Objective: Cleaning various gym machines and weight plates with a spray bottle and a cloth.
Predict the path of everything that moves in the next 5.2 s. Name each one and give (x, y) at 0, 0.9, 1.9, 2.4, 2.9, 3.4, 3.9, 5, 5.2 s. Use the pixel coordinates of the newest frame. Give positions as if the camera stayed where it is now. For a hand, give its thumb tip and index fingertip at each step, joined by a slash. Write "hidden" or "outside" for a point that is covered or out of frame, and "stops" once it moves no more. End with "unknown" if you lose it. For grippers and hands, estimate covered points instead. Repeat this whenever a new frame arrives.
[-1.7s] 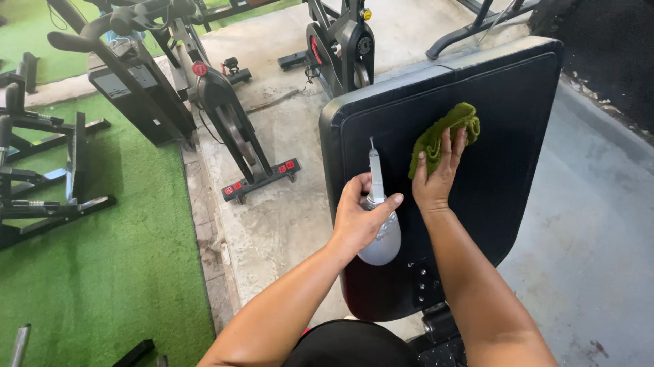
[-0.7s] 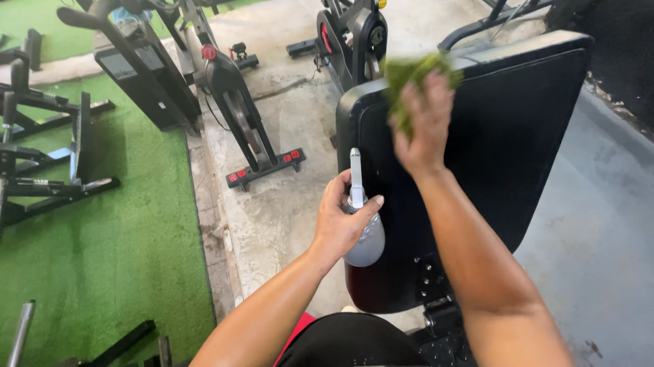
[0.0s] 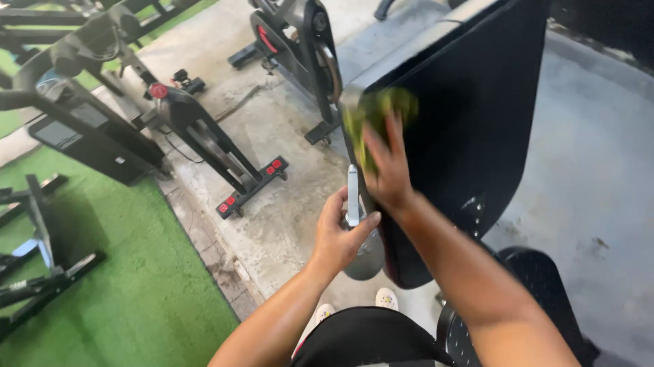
silver spray bottle: (361, 245) (380, 286) (408, 279) (406, 266) (410, 259) (411, 254) (417, 246) (406, 247) (404, 247)
green cloth: (376, 118) (432, 264) (439, 210) (431, 187) (454, 150) (466, 174) (466, 110) (465, 143) (425, 131)
left hand: (376, 218)/(360, 190) (409, 269)/(404, 245) (432, 251)/(416, 232) (421, 241)/(407, 218) (426, 233)/(412, 212) (425, 226)/(411, 208) (431, 219)/(416, 198) (417, 218)/(401, 201) (414, 217)/(401, 199)
right hand: (361, 157)/(365, 131) (437, 266)/(439, 261) (433, 217)/(441, 209) (416, 213)/(429, 185) (435, 168)/(442, 158) (451, 195)/(468, 181) (454, 136)/(465, 117) (448, 163)/(463, 150) (414, 165)/(418, 141)

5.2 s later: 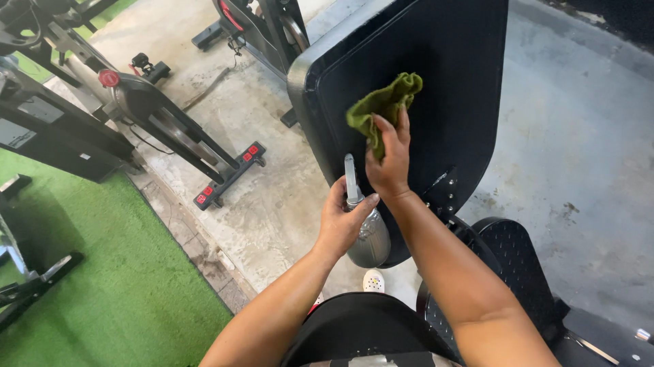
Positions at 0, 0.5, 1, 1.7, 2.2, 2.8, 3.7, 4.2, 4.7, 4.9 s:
silver spray bottle: (367, 229) (369, 229) (371, 225) (360, 233) (341, 223) (327, 222) (333, 225) (376, 199) (404, 172) (408, 166)
green cloth: (384, 107) (389, 108) (391, 109) (360, 114) (353, 138) (317, 64) (334, 79) (465, 75) (437, 84) (408, 48)
left hand: (375, 198)/(362, 179) (377, 198)/(365, 179) (380, 193)/(366, 174) (374, 203)/(362, 180) (350, 195)/(334, 167) (336, 194)/(318, 166) (344, 194)/(331, 163) (390, 164)/(375, 140) (422, 129)/(404, 122) (429, 126)/(401, 101)
right hand: (376, 144)/(378, 118) (378, 139)/(386, 117) (383, 137)/(391, 119) (359, 142)/(353, 118) (347, 172)/(346, 152) (312, 95)/(307, 70) (334, 98)/(324, 81) (452, 87)/(464, 71) (426, 101)/(437, 86) (391, 74)/(399, 57)

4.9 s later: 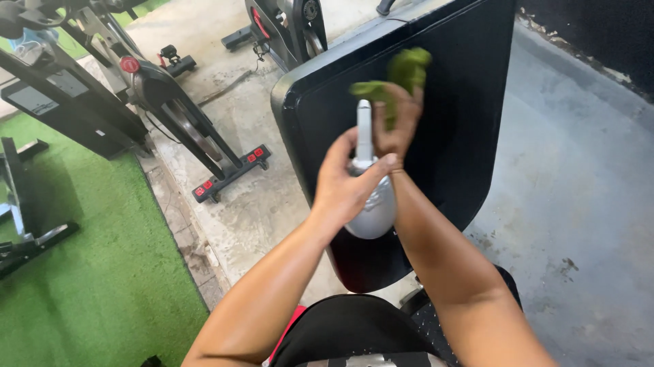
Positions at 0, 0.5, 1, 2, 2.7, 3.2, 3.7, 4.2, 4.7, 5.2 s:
silver spray bottle: (370, 196) (367, 198) (394, 176) (427, 148) (464, 128) (434, 135) (420, 165) (408, 198) (402, 223) (398, 225)
green cloth: (396, 82) (430, 20) (390, 68) (510, 5) (491, 36) outside (510, 93) (481, 103) (465, 176) (435, 132)
left hand: (394, 160)/(374, 132) (388, 161)/(369, 135) (423, 139)/(396, 112) (465, 101)/(438, 79) (515, 78)/(487, 63) (484, 93)/(456, 65) (460, 129)/(432, 105) (442, 163)/(418, 145) (438, 192)/(415, 176) (430, 194)/(409, 173)
right hand: (377, 104)/(387, 88) (431, 44)/(426, 21) (391, 96)/(389, 80) (491, 28)/(508, 9) (485, 71)/(499, 63) (507, 16)/(526, 3) (492, 104)/(513, 95) (458, 118)/(472, 110) (445, 186)/(461, 178) (416, 153)/(430, 142)

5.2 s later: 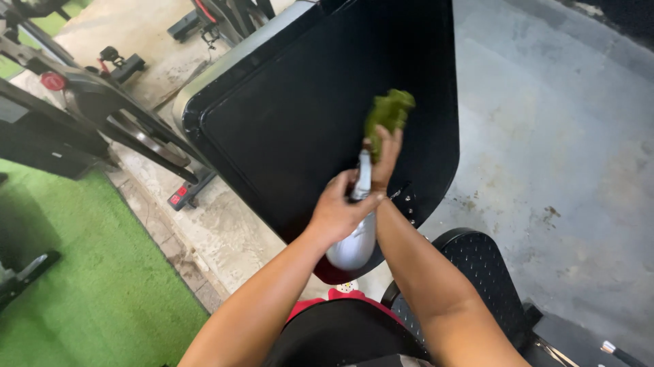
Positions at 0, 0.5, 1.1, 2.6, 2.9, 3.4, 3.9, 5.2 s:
silver spray bottle: (354, 233) (322, 267) (239, 291) (179, 82) (188, 64) (220, 55) outside outside
green cloth: (388, 118) (406, 183) (372, 233) (280, 7) (180, 58) (231, 42) outside outside
left hand: (381, 197)/(360, 174) (352, 241)/(340, 212) (271, 278)/(281, 245) (196, 57)/(222, 27) (202, 43)/(240, 19) (233, 36)/(277, 24) outside outside
right hand: (373, 143)/(384, 130) (384, 197)/(400, 186) (356, 231)/(364, 227) (280, 15)/(288, 6) (169, 88)/(171, 76) (216, 61)/(244, 23) outside outside

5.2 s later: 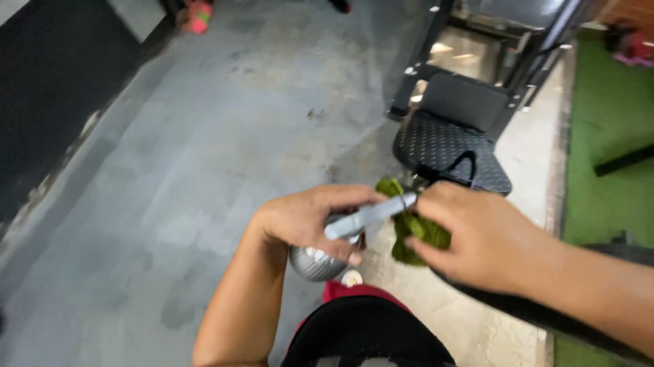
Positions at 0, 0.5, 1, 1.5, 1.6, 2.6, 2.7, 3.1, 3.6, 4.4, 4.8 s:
silver spray bottle: (324, 251) (331, 178) (343, 156) (340, 186) (337, 185) (305, 221) (313, 226) (321, 194) (320, 167) (312, 188) (313, 215)
green cloth: (412, 229) (416, 224) (423, 198) (411, 216) (413, 212) (374, 286) (417, 308) (437, 245) (397, 195) (451, 341) (387, 222)
left hand: (358, 266)/(390, 210) (345, 204)/(403, 190) (363, 174)/(413, 178) (367, 206)/(412, 192) (365, 205)/(409, 190) (336, 224)/(360, 205) (342, 233)/(371, 210) (345, 211)/(379, 198) (340, 183)/(369, 182) (319, 209)/(360, 214) (331, 239)/(369, 234)
right hand: (415, 245)/(415, 215) (407, 239)/(416, 212) (388, 227)/(418, 197) (379, 236)/(384, 227) (387, 238)/(391, 226) (389, 321)/(406, 319) (397, 312)/(417, 333) (402, 239)/(431, 227) (377, 197)/(394, 190) (439, 343)/(471, 345) (390, 236)/(395, 228)

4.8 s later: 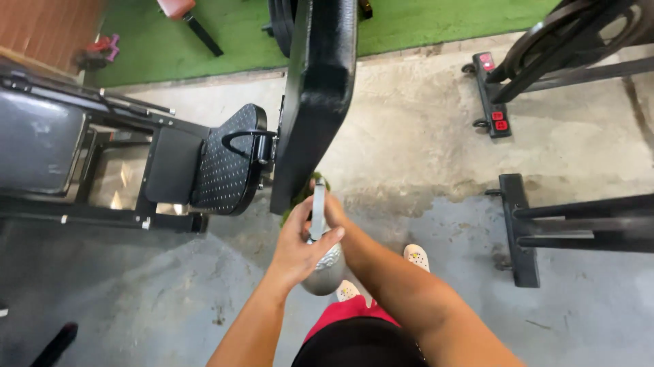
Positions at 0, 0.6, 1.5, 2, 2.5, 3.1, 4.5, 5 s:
silver spray bottle: (322, 261) (371, 225) (381, 210) (383, 193) (400, 138) (400, 70) (312, 250) (329, 292)
green cloth: (307, 192) (376, 27) (311, 191) (370, 8) (327, 134) outside (317, 35) (294, 164)
left hand: (340, 231)/(322, 197) (387, 195)/(354, 160) (394, 180)/(363, 149) (397, 165)/(366, 134) (415, 110)/(383, 86) (403, 47)/(363, 30) (319, 215)/(288, 190) (329, 254)/(297, 229)
right hand: (319, 185)/(310, 183) (372, 59)/(358, 50) (322, 107)/(302, 115) (371, 17)/(356, 7) (337, 29)/(322, 35) outside (339, 87)/(317, 68) (300, 192)/(280, 188)

